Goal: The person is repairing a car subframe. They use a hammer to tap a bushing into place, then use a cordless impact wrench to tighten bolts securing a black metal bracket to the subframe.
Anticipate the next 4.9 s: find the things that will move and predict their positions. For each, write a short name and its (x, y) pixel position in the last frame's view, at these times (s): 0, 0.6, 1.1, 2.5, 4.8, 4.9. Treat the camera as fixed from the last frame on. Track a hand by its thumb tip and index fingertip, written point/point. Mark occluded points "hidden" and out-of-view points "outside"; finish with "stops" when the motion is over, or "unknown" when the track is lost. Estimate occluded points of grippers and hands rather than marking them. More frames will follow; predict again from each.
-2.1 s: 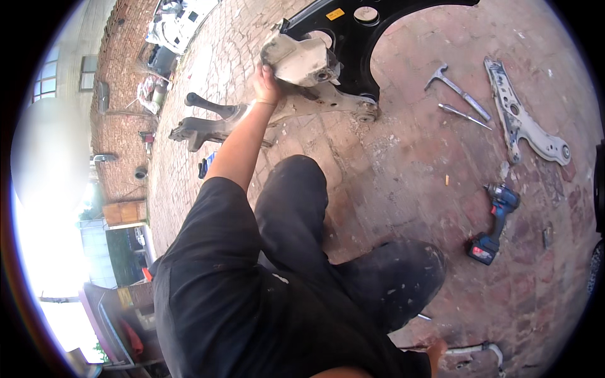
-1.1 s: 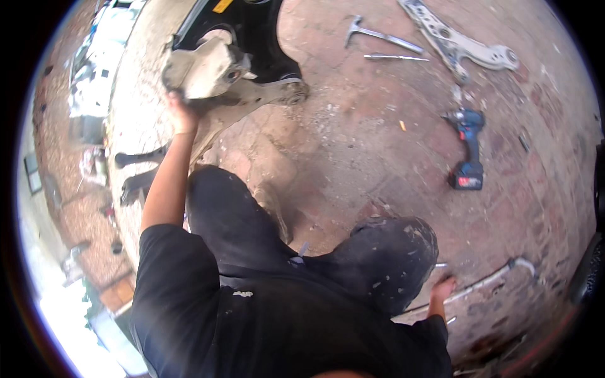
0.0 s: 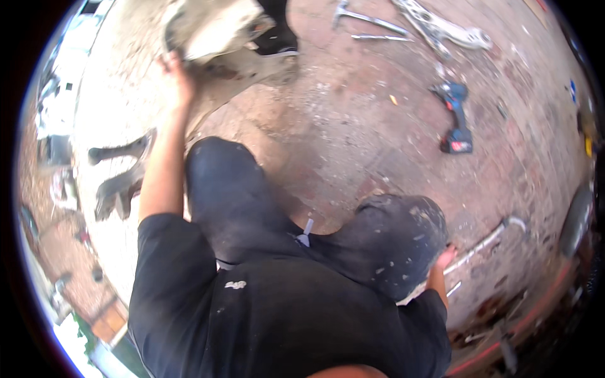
grey car subframe with black control arm: (208, 93) (209, 90) (176, 129) (206, 144) hidden hidden
silver combination wrench: hidden (438, 149) (274, 117) stops
black impact socket: hidden (467, 155) (372, 41) outside (209, 178) (210, 173)
left hand: (188, 61)/(172, 51) (188, 48)/(173, 45) (194, 42)/(180, 44) (194, 198)/(192, 199) (210, 200)/(200, 207) (211, 187)/(201, 194)
right hand: (443, 249)/(446, 244) (458, 152)/(459, 146) (354, 50)/(366, 31) (249, 16)/outside unknown

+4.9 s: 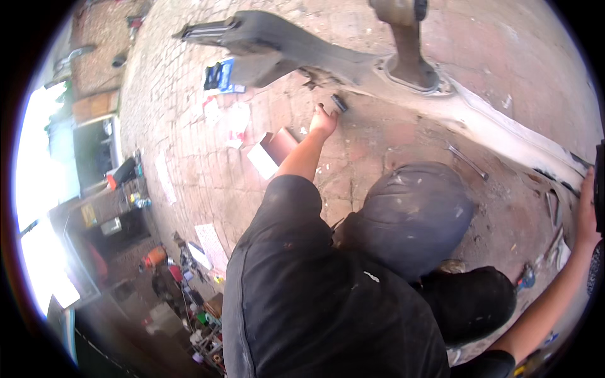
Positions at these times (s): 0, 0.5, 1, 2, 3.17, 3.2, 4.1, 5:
grey car subframe with black control arm: hidden (485, 128) (516, 165) (530, 181) (541, 206) (541, 209) (535, 193) (538, 195)
black impact socket: (338, 102) hidden hidden hidden (511, 182) (508, 180) (514, 177) (512, 174)
left hand: (327, 115)/(308, 108) (335, 99)/(323, 84) (357, 108)/(341, 94) (374, 106)/(367, 105) (513, 200)/(508, 198) (512, 196)/(507, 194) (522, 186)/(516, 189) (520, 182)/(513, 182)

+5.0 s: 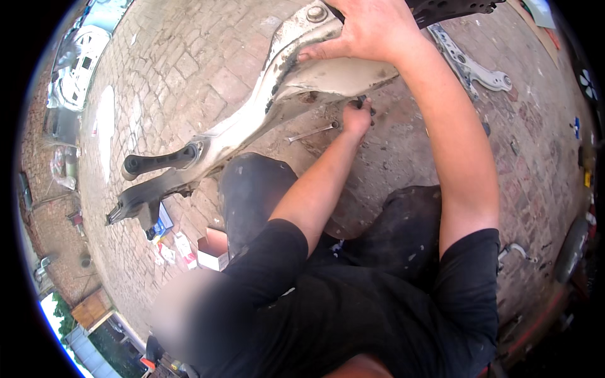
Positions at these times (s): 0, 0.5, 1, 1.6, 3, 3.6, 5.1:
grey car subframe with black control arm: (255, 115) (257, 113) (254, 113) (253, 117) (304, 99) (276, 101) (272, 100)
blue cordless impact wrench: (487, 132) (487, 132) (487, 132) (487, 132) (482, 150) (460, 153) (377, 153)
left hand: (368, 98)/(367, 105) (367, 94)/(362, 95) (367, 95)/(365, 101) (366, 95)/(364, 101) (320, 25)/(301, 2) (309, 22)/(288, 4) outside
right hand: (306, 53)/(334, 5) (306, 57)/(333, 7) (304, 53)/(332, 5) (301, 55)/(329, 5) (464, 126)/(479, 119) (457, 158)/(463, 153) (369, 157)/(369, 143)

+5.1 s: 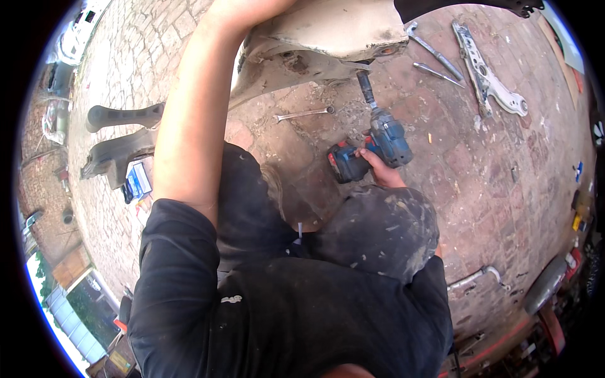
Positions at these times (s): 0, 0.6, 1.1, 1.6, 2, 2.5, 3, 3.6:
grey car subframe with black control arm: (255, 76) (256, 75) (252, 79) (258, 73) (258, 72) (254, 74) (217, 86) (220, 87)
blue cordless impact wrench: (372, 149) (370, 147) (357, 144) (358, 141) (362, 138) (361, 137) (378, 148) (382, 163)
left hand: outside outside outside outside outside outside (399, 7)/outside (398, 32)/outside
right hand: (362, 151)/(365, 136) (363, 147)/(367, 136) (355, 139)/(352, 135) (350, 134)/(344, 130) (349, 132)/(345, 127) (361, 131)/(361, 126) (388, 147)/(389, 144) (370, 136)/(367, 135)

